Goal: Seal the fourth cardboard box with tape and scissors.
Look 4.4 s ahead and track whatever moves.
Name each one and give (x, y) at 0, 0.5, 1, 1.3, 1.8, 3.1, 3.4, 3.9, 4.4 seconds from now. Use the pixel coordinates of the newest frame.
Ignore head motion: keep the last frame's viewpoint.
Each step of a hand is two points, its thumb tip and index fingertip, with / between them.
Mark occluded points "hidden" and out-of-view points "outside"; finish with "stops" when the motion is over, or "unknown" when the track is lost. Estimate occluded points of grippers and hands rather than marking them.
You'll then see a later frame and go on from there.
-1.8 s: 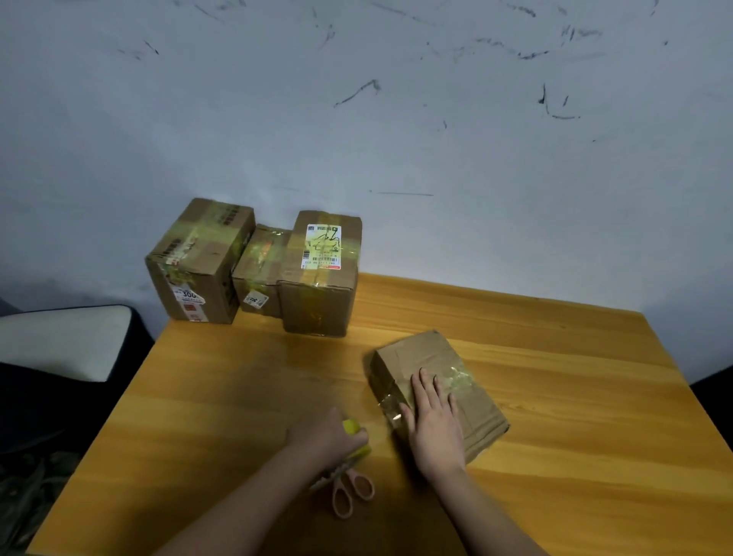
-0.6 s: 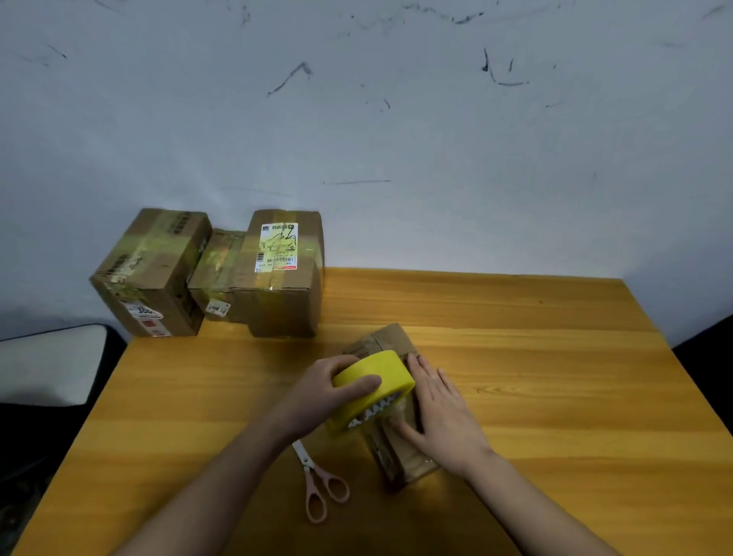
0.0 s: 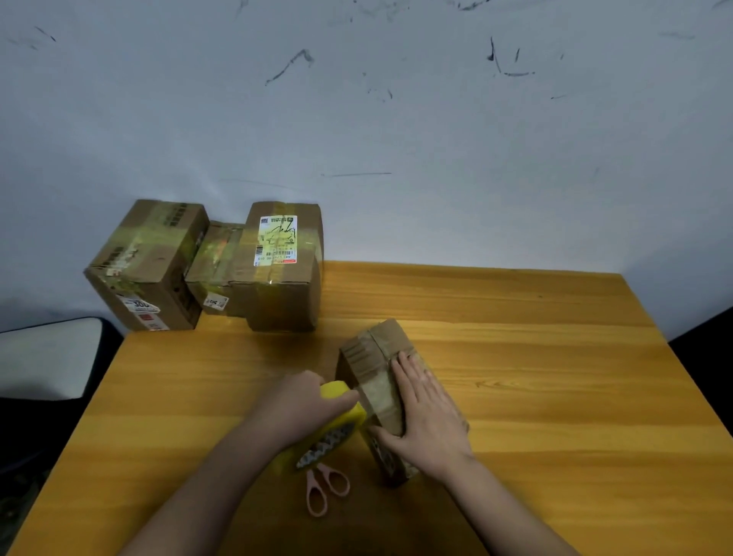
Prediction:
small brown cardboard box: (399, 399) (401, 392) (412, 368) (412, 366) (412, 366) (399, 402) (400, 402) (404, 399) (398, 400)
yellow packing tape roll: (324, 429) (341, 425) (370, 417) (375, 427) (346, 449) (388, 378) (394, 376) (361, 388) (325, 408)
left hand: (364, 388)/(331, 400) (367, 407)/(351, 413) (389, 403)/(376, 408) (383, 429)/(375, 409) (374, 404)/(359, 423) (401, 358)/(385, 342) (409, 383)/(388, 345) (400, 371)/(372, 346) (358, 395)/(336, 373)
right hand: (368, 422)/(396, 351) (376, 421)/(385, 385) (383, 371)/(395, 333) (389, 370)/(396, 335) (387, 370)/(395, 330) (412, 400)/(417, 355) (399, 415)/(415, 395) (391, 412)/(414, 372) (389, 412)/(403, 381)

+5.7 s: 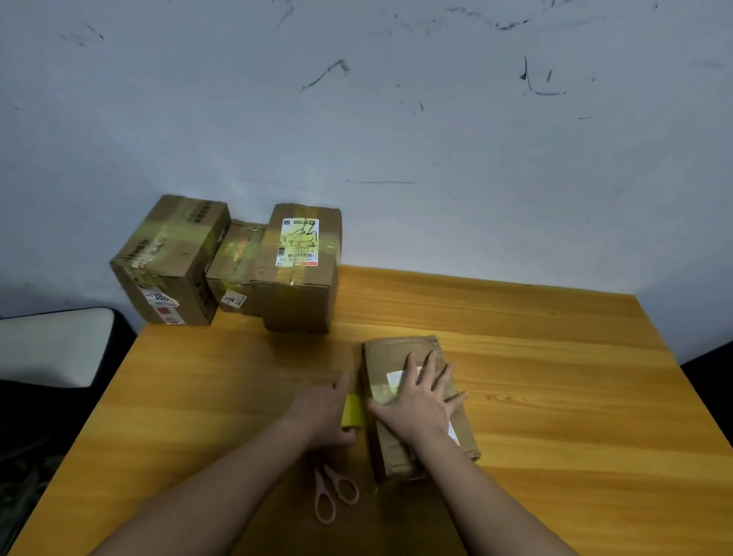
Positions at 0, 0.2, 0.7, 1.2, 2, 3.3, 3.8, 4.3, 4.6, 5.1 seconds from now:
small brown cardboard box: (413, 406) (414, 402) (416, 412) (426, 414) (427, 404) (444, 372) (444, 369) (440, 352) stops
yellow packing tape roll: (341, 413) (341, 405) (421, 380) (465, 371) (398, 397) (438, 420) (413, 455) (434, 428) (432, 414) (412, 427)
left hand: (356, 427)/(348, 368) (360, 417)/(349, 374) (441, 370)/(426, 320) (450, 380)/(431, 332) (406, 393)/(401, 346) (436, 407)/(431, 411) (421, 425)/(412, 442) (430, 402)/(430, 416) (424, 402)/(418, 395) (354, 406)/(351, 408)
right hand: (366, 393)/(412, 350) (382, 381)/(424, 343) (432, 369)/(430, 348) (442, 427)/(450, 377) (439, 428)/(451, 372) (436, 365)/(435, 339) (430, 374)/(433, 336) (428, 357)/(426, 321) (426, 357)/(427, 334) (365, 380)/(364, 377)

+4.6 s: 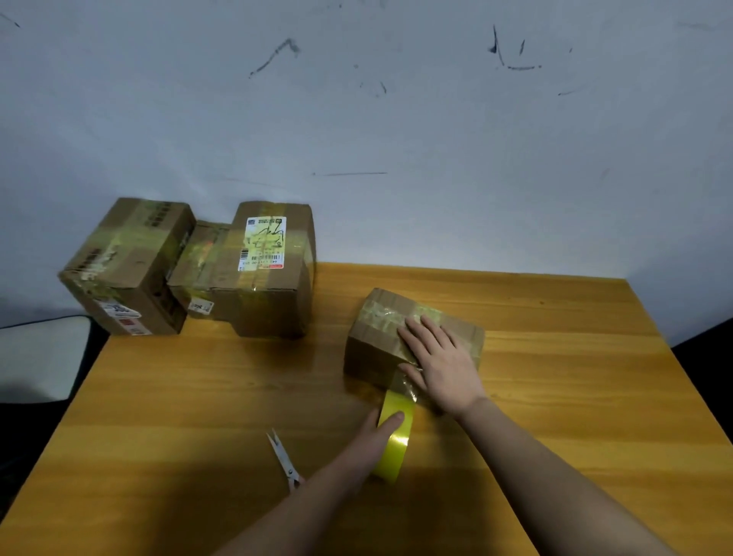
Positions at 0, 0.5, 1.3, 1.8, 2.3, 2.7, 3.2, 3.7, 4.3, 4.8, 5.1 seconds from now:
yellow packing tape roll: (392, 436) (370, 452) (370, 452) (370, 452) (399, 433) (398, 439) (396, 440) (392, 439) (375, 445) (282, 444) (242, 481)
pink-handled scissors: (292, 476) (292, 476) (295, 463) (350, 400) (476, 430) (469, 415) (441, 405) (441, 405) (439, 410) (367, 450) (316, 470)
left hand: (400, 409)/(394, 401) (327, 416)/(325, 417) (291, 453)/(302, 469) (361, 383)/(370, 386) (397, 394)/(370, 402) (395, 412)/(382, 408) (393, 416)/(388, 412) (390, 417)/(385, 412) (386, 419)/(374, 425) (304, 457)/(297, 441) outside/(233, 531)
right hand: (400, 362)/(403, 335) (331, 392)/(332, 388) (290, 484)/(300, 462) (357, 436)/(349, 438) (483, 450)/(512, 469) (464, 424)/(493, 441) (441, 414)/(467, 430) (447, 423)/(470, 432) (444, 427)/(467, 435) (376, 463)/(388, 462) (320, 486)/(336, 464)

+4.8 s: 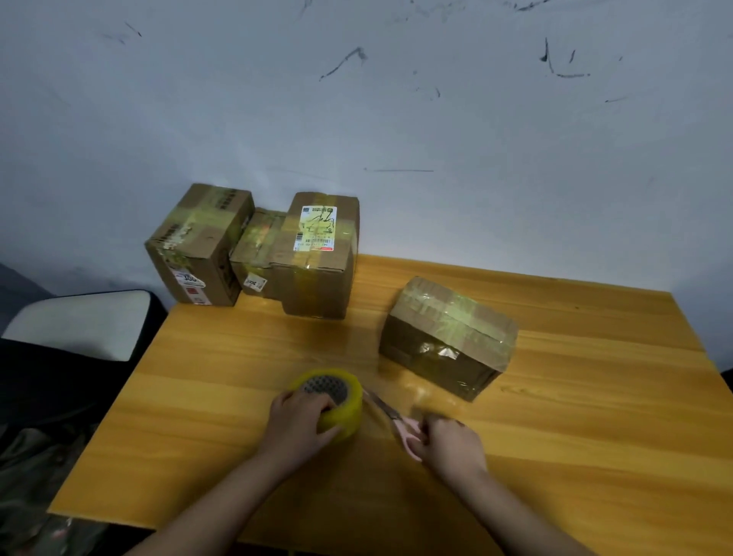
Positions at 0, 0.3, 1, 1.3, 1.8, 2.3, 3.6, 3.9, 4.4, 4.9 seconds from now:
small brown cardboard box: (448, 337) (448, 337) (448, 337) (446, 336) (446, 336) (425, 363) (422, 371) stops
yellow packing tape roll: (325, 404) (286, 435) (281, 425) stops
pink-handled scissors: (399, 423) (351, 438) (339, 452) stops
left hand: (344, 416)/(339, 402) (277, 509)/(278, 475) (329, 412)/(327, 401) (437, 338)/(439, 291) (440, 340)/(449, 287) (421, 398)/(409, 330) (409, 314)/(399, 311) (410, 316)/(395, 308) (399, 312)/(387, 317) (433, 395)/(412, 327)
right hand: (408, 432)/(419, 434) (355, 448)/(369, 433) (382, 401)/(395, 393) (440, 336)/(447, 305) (445, 362)/(450, 319) (421, 389)/(423, 333) (413, 316)/(416, 318) (437, 324)/(453, 332) (470, 327)/(457, 335) (423, 326)/(426, 330)

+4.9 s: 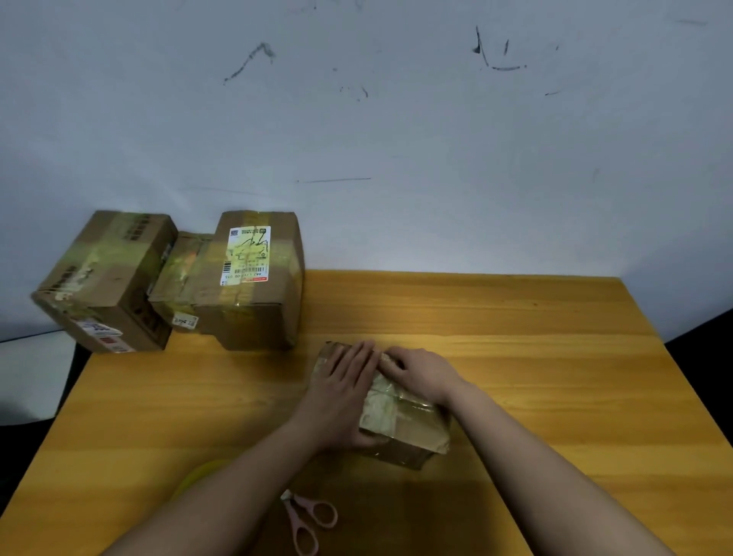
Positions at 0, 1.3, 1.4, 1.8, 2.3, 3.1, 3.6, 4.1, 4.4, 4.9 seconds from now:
small brown cardboard box: (380, 405) (398, 390) (394, 387) (340, 306) (330, 282) (328, 288) stops
yellow packing tape roll: (208, 491) (208, 491) (208, 491) (208, 491) (208, 491) (208, 491) (202, 524) (267, 463) (369, 387) (410, 317)
pink-handled scissors: (299, 510) (299, 510) (299, 510) (299, 510) (299, 510) (299, 510) (296, 504) (369, 437) (443, 380) (452, 330)
left hand: (390, 439)/(364, 358) (392, 420)/(390, 433) (394, 417)/(387, 436) (326, 340)/(309, 340) (320, 324)/(300, 317) (256, 407)/(260, 388) outside/(232, 522) (290, 491)/(292, 457) (389, 412)/(389, 381) (413, 339)/(412, 324)
right hand: (375, 358)/(381, 359) (405, 415)/(415, 401) (402, 406)/(409, 397) (348, 314)/(367, 325) (336, 293)/(351, 300) (327, 375)/(327, 363) (287, 547)/(302, 489) (353, 482)/(379, 447) (435, 410)/(457, 390) (452, 340)/(470, 323)

